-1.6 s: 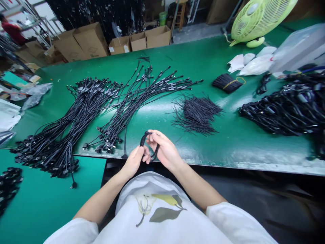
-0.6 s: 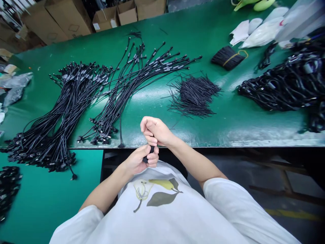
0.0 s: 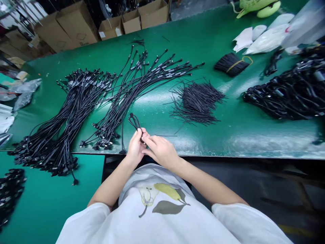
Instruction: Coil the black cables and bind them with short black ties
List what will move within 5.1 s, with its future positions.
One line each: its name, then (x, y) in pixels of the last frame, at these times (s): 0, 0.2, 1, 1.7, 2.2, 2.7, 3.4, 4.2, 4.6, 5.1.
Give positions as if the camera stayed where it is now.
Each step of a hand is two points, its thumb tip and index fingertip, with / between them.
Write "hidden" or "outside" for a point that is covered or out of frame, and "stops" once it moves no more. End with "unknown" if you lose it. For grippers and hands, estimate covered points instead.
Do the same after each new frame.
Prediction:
black cable: (138, 129) (138, 128) (151, 143) (160, 154) (181, 119) (161, 123) (159, 133) (156, 144) (159, 139) (147, 125)
short black tie: hidden hidden hidden hidden hidden hidden (208, 108) hidden hidden (147, 125)
left hand: (140, 127)/(144, 132) (139, 126)/(145, 129) (152, 143)/(148, 150) (159, 156)/(157, 162) (182, 121)/(180, 124) (164, 125)/(161, 130) (163, 134)/(163, 135) (161, 144)/(162, 145) (162, 140)/(164, 134) (144, 119)/(149, 119)
right hand: (145, 147)/(144, 136) (143, 141)/(142, 133) (150, 149)/(144, 143) (164, 143)/(164, 142) (196, 92)/(192, 89) (200, 106)/(200, 105) (207, 107)/(204, 108) (154, 152)/(158, 148) (154, 142)/(159, 140) (149, 125)/(150, 130)

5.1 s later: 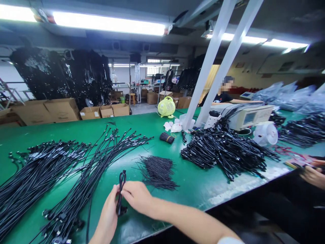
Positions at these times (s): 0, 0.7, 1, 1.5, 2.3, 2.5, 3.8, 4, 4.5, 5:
black cable: (121, 192) (125, 198) (126, 193) (134, 192) (134, 199) (134, 199) hidden hidden hidden hidden
short black tie: (120, 192) (125, 197) (127, 192) hidden hidden hidden hidden hidden hidden hidden
thick bunch of black cables: (33, 186) (33, 186) (33, 186) (33, 186) (33, 186) (33, 186) (33, 186) (33, 186) (33, 186) outside
left hand: (118, 186)/(123, 185) (117, 196)/(120, 211) (122, 199)/(127, 189) (144, 216)/(133, 187) (135, 186)/(135, 189) (134, 187)/(136, 190) (62, 229)/(67, 217) (45, 214)/(51, 204) (31, 214)/(34, 201) (23, 227)/(25, 207)
right hand: (122, 192)/(124, 198) (127, 198)/(128, 201) (129, 190)/(130, 195) (133, 196)/(128, 192) (133, 207)/(133, 200) (133, 205)/(135, 202) unknown

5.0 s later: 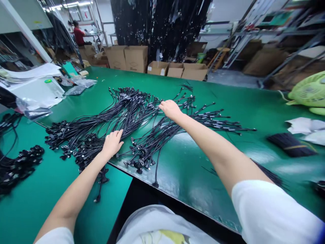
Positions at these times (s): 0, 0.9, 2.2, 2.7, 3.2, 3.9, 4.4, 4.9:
thick bunch of black cables: (122, 126) (106, 125) (143, 135) (144, 137) (157, 135) (140, 136) (142, 128) (146, 115)
left hand: (122, 141)/(123, 130) (110, 133)/(110, 133) (144, 111)/(144, 113) (142, 119)/(144, 116) (139, 107)/(140, 106) (137, 137)/(148, 140) unknown
right hand: (160, 110)/(160, 109) (131, 116)/(121, 127) (151, 111)/(150, 112) (152, 110)/(149, 108) (166, 112)/(163, 106) (155, 96)/(153, 96) unknown

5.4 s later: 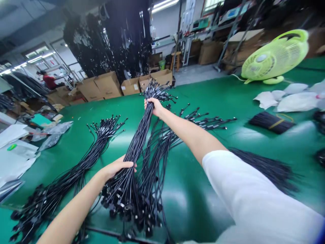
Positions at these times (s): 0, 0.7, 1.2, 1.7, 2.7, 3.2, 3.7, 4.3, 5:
thick bunch of black cables: (136, 146) (147, 153) (147, 145) (151, 147) (150, 140) stops
thin bunch of black cables: (162, 146) (166, 144) (159, 139) (159, 147) hidden hidden hidden hidden hidden
black cable: hidden hidden hidden hidden (92, 144) outside outside outside outside
left hand: (133, 164)/(135, 159) (154, 175)/(145, 151) (147, 172)/(146, 151) (139, 171)/(141, 167) outside outside outside outside outside
right hand: (147, 99)/(145, 100) (180, 130)/(183, 123) (164, 127)/(162, 121) (171, 192)/(158, 187) (155, 111)/(155, 119) outside outside outside outside

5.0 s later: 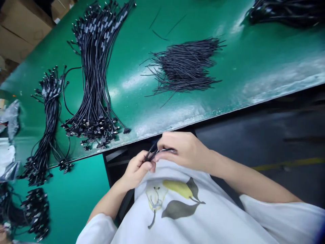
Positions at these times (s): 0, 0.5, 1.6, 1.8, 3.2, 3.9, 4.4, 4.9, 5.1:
black cable: (155, 150) (157, 149) (162, 165) (154, 146) (153, 178) (155, 140) (148, 137) (145, 131) (148, 131)
short black tie: hidden hidden hidden hidden hidden hidden hidden (217, 47) (212, 59)
left hand: (149, 161)/(154, 162) (151, 154)/(154, 157) (167, 163)/(169, 170) (155, 149)/(156, 154) (159, 168)/(165, 180) (156, 141)/(160, 147) (150, 138)/(154, 144) (147, 135)/(153, 139) (149, 135)/(154, 129)
right hand: (156, 153)/(160, 148) (157, 141)/(162, 147) (153, 133)/(150, 147) (154, 133)/(149, 131) (163, 167)/(164, 164) (199, 38)/(197, 43) (206, 33)/(204, 41) (214, 44)/(215, 53) (205, 62)/(205, 69)

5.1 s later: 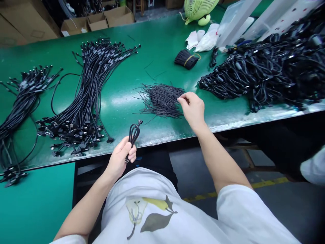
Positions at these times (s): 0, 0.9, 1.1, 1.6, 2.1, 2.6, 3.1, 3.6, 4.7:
black cable: (133, 139) (134, 165) (133, 166) (136, 167) (138, 157) (136, 152) (138, 152) hidden (140, 139)
short black tie: (181, 100) hidden hidden hidden hidden hidden hidden hidden (141, 141)
left hand: (134, 141)/(138, 138) (145, 154)/(141, 160) (146, 156)/(141, 160) (144, 159)/(142, 160) (141, 155)/(144, 157) (140, 151)/(139, 155) (138, 153)/(143, 154) (138, 156)/(142, 156) (136, 152)/(147, 147)
right hand: (177, 100)/(177, 105) (144, 157)/(144, 154) (147, 158)/(148, 156) (148, 156)/(150, 155) (143, 152)/(146, 155) (143, 154)/(137, 150) (142, 153)/(142, 155) (144, 151)/(145, 154) (140, 134)/(144, 140)

